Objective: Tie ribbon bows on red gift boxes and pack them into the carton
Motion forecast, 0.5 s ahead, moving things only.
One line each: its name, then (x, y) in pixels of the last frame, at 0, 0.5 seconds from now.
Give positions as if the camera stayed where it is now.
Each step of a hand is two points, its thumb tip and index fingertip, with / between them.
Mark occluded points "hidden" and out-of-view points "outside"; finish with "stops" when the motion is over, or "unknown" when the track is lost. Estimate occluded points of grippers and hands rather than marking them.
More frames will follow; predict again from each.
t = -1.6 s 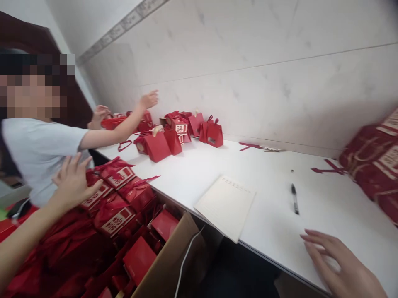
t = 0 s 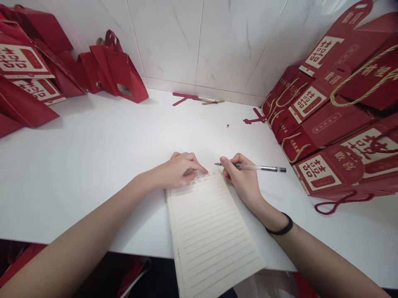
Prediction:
black and clear pen: (250, 167) (241, 167)
right hand: (221, 159)/(231, 168) (219, 168)/(233, 176)

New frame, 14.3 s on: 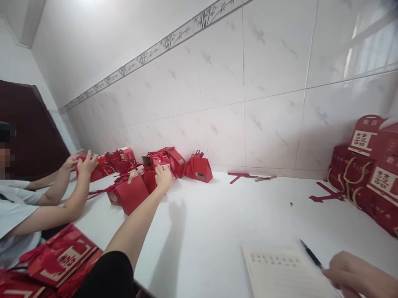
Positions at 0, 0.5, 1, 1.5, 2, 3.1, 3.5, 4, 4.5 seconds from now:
red gift box with ribbon bow: (162, 166) (159, 162) (203, 159) (288, 221) (293, 228) (283, 225) (278, 223) (278, 223) (277, 215)
left hand: (172, 178)/(166, 165) (172, 161)/(154, 156) (205, 169)/(194, 151) (277, 241)/(278, 201) (288, 235)/(279, 204) (279, 221)/(278, 222) (273, 217)/(272, 220) (273, 219)/(274, 222) (266, 215)/(270, 217)

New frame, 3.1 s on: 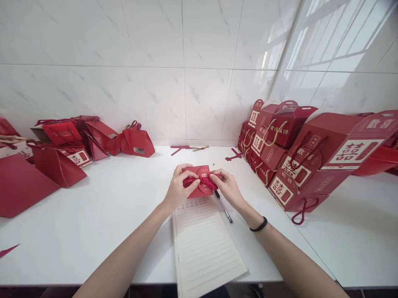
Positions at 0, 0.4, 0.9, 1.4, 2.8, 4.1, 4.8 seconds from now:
red gift box with ribbon bow: (200, 181) (197, 180) (198, 181) (198, 175) (194, 178) (202, 194) (201, 190)
left hand: (197, 179)/(197, 180) (194, 177)/(194, 179) (195, 179)/(195, 181) (190, 177)/(192, 178) (184, 170)/(182, 166) (192, 179)/(187, 188) (188, 173)/(180, 185)
right hand: (210, 174)/(213, 180) (207, 177)/(211, 183) (219, 166)/(222, 172) (253, 155)/(255, 161) (243, 160)/(245, 160) (215, 175)/(217, 183) (216, 168)/(217, 178)

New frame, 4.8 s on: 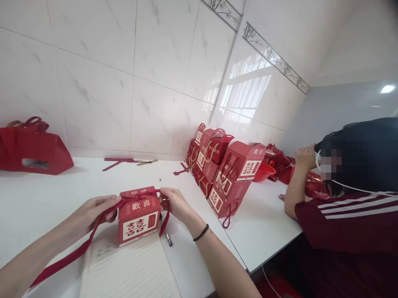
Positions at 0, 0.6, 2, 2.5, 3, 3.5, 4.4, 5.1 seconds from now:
red gift box with ribbon bow: (139, 215) (140, 216) (131, 225) (133, 226) (131, 224) (128, 219) (126, 220) (138, 222)
left hand: (122, 197)/(107, 214) (125, 202)/(115, 214) (111, 184)/(108, 198) (119, 190)/(107, 206) (123, 214)/(101, 231) (115, 186)/(111, 199) (107, 182)/(122, 185) (121, 190)/(117, 204)
right hand: (158, 187)/(160, 197) (159, 196)/(165, 202) (167, 187)/(166, 196) (167, 184)/(170, 197) (152, 200)/(163, 209) (162, 191)/(161, 206) (169, 185)/(164, 196) (168, 183)/(162, 193)

